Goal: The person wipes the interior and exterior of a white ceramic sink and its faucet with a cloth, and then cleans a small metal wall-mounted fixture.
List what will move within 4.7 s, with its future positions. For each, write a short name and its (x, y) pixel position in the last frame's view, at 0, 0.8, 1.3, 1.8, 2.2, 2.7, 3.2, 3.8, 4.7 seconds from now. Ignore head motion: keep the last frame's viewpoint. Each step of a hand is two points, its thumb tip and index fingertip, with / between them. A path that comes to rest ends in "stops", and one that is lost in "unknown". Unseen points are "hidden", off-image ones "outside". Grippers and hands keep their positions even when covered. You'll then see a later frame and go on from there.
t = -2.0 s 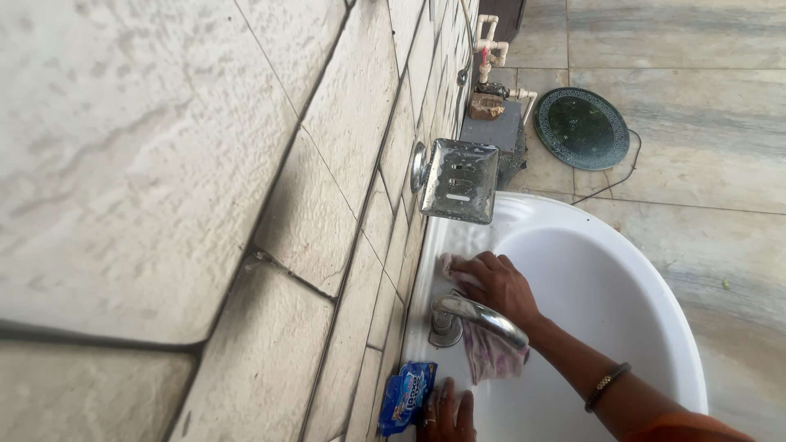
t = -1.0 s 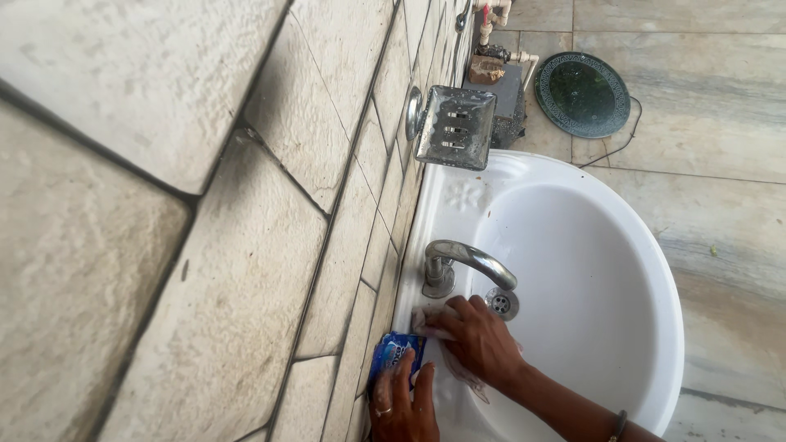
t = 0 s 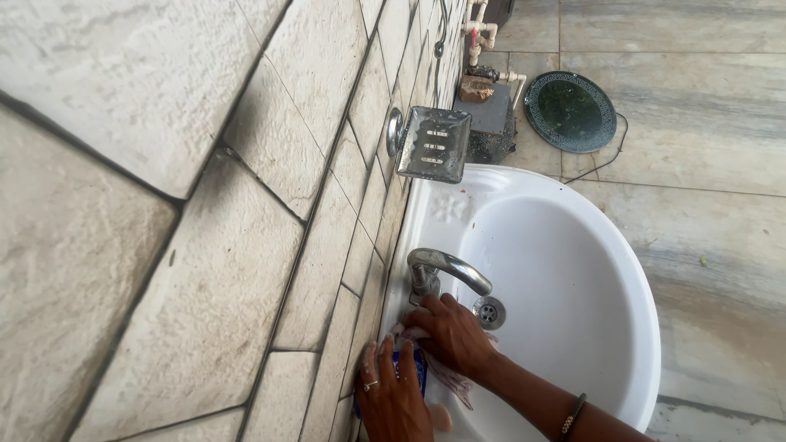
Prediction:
pink and white patterned cloth: (445, 373) (446, 410) (412, 330) stops
blue soap packet: (400, 372) (362, 401) (383, 366) stops
curved chrome faucet: (445, 264) (445, 264) (449, 250) (463, 231) (447, 231) (448, 231) (447, 236) (452, 231) (452, 231)
left hand: (413, 379)/(404, 341) (418, 359)/(403, 324) (444, 276)/(420, 242) (480, 234)/(449, 225) (427, 281)/(405, 262) (445, 302)/(429, 281) (458, 303)/(452, 291) (484, 227)/(501, 219) (468, 217)/(473, 219)
right hand: (414, 338)/(411, 323) (408, 351)/(411, 313) (480, 282)/(456, 277) (500, 209)/(479, 218) (464, 237)/(453, 243) (444, 241)/(442, 246) (461, 239)/(456, 244) (521, 195)/(522, 198) (491, 206)/(490, 212)

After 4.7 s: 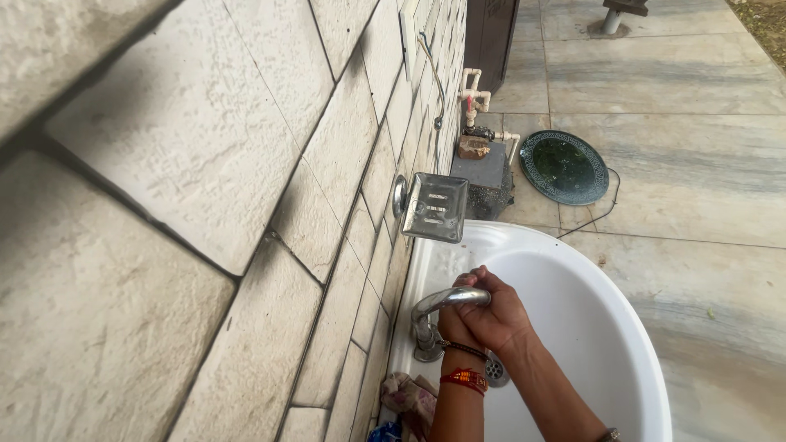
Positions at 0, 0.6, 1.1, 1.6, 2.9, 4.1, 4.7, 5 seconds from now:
left hand: (460, 281)/(465, 283) (480, 288)/(488, 281) (464, 281)/(470, 277) (456, 285)/(466, 276) (466, 281)/(477, 272) (442, 265)/(458, 257) (452, 272)/(459, 262) (453, 275)/(473, 266)
right hand: (481, 271)/(481, 277) (470, 172)/(461, 184) (492, 257)/(478, 266) (548, 176)/(536, 188) (508, 178)/(495, 190) (449, 256)/(434, 225) (502, 249)/(482, 255) (488, 269)/(490, 279)

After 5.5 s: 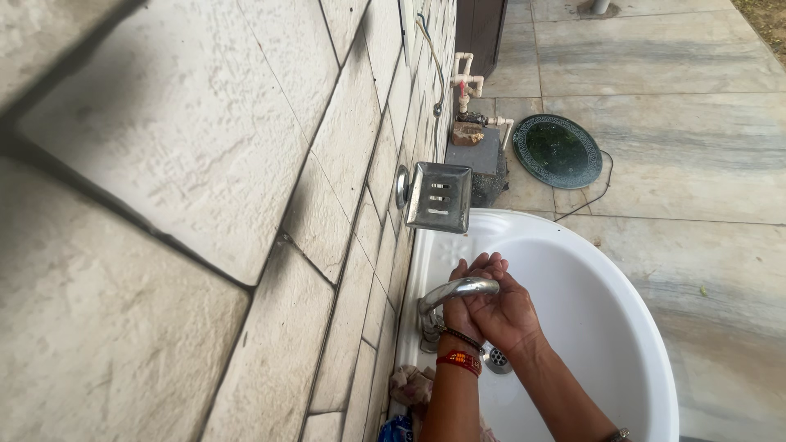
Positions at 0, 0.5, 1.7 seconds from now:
left hand: (458, 260)/(486, 259) (500, 263)/(513, 258) (482, 307)/(486, 297)
right hand: (496, 263)/(494, 259) (526, 244)/(531, 253) (497, 181)/(488, 191)

